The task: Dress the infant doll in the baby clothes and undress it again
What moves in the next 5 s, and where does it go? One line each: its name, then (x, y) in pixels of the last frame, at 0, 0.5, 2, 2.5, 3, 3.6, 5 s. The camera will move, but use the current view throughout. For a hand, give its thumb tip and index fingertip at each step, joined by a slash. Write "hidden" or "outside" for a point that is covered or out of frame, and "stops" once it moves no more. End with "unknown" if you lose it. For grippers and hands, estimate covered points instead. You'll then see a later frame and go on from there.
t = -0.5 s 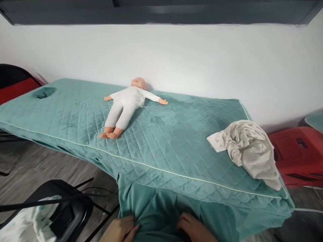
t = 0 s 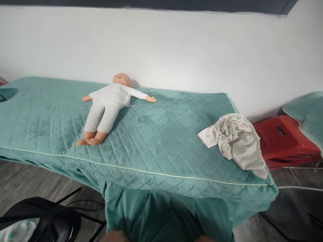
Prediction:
white patterned baby shirt: (220, 133) (220, 133) (179, 134) (184, 136) stops
cream baby pants: (245, 148) (244, 147) (197, 128) (222, 136) (240, 143) (233, 132) (235, 131)

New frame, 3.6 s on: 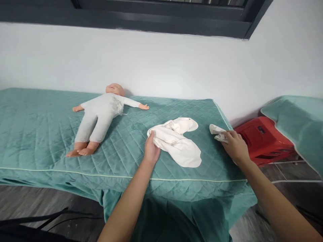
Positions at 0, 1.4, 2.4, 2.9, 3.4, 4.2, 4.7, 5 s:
white patterned baby shirt: (177, 140) (177, 140) (169, 123) (176, 136) (170, 139) (169, 124) stops
cream baby pants: (220, 133) (222, 132) (226, 137) stops
left hand: (154, 130)/(158, 128) (158, 131)/(159, 129) (133, 106)/(139, 98) (140, 116)/(140, 114) (162, 129)/(161, 126) (163, 114)/(160, 109) (164, 115)/(160, 111) (164, 118)/(159, 114)
right hand: (222, 139)/(222, 132) (220, 140)/(233, 129) (207, 105)/(194, 101) (213, 116)/(207, 112) (174, 130)/(179, 124) (174, 115)/(180, 109) (173, 115)/(179, 110) (172, 120)/(178, 114)

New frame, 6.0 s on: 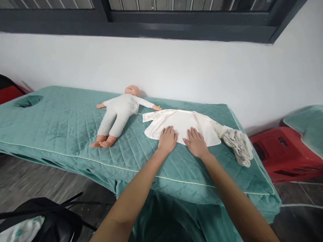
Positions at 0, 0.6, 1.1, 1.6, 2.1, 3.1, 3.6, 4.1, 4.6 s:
left hand: (177, 134)/(175, 132) (176, 135)/(175, 138) (180, 135)/(180, 133) (199, 123)/(200, 121) (199, 122)/(201, 117) (198, 121)/(200, 114) (196, 117)/(197, 116) (195, 116)/(195, 115) (187, 118)/(188, 116)
right hand: (184, 139)/(188, 130) (213, 135)/(217, 127) (224, 124)/(224, 123) (226, 112)/(227, 112) (225, 114)/(227, 114) unknown

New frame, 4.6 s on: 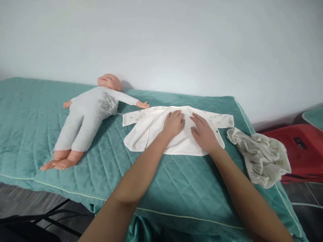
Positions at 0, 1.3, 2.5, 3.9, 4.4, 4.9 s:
infant doll: (94, 107) (94, 107) (94, 109) (182, 120) (177, 124) (177, 125)
white patterned baby shirt: (177, 130) (177, 130) (177, 130) (177, 130) (162, 135) (162, 132)
left hand: (183, 119)/(184, 115) (167, 151)/(169, 148) (69, 112)/(87, 118) unknown
right hand: (193, 129)/(188, 119) (186, 145)/(186, 141) (107, 88)/(120, 86) (184, 95)/(191, 90) (154, 111)/(151, 106) (151, 109)/(150, 105)

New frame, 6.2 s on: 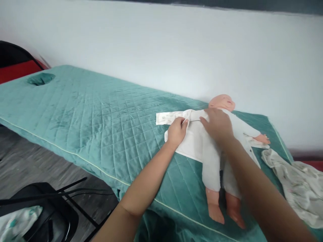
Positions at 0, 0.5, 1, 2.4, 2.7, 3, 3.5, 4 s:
infant doll: (222, 141) (223, 136) hidden (216, 137) stops
white patterned baby shirt: (193, 138) (192, 135) (192, 135) (204, 131) (206, 133) (198, 136) (198, 135) (201, 126)
left hand: (186, 120)/(186, 122) (187, 123)/(185, 122) (201, 110)/(200, 114) (204, 156)/(204, 155) (208, 131)/(208, 128) (217, 112)/(209, 116) (223, 109)/(219, 115) (242, 136)/(244, 137)
right hand: (204, 118)/(205, 113) (240, 129)/(244, 125) unknown

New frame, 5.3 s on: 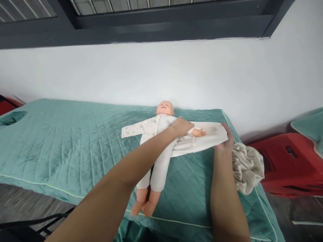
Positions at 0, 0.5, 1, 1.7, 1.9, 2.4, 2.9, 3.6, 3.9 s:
white patterned baby shirt: hidden (180, 141) (163, 140) (165, 137) (162, 137) (162, 137) (166, 135) stops

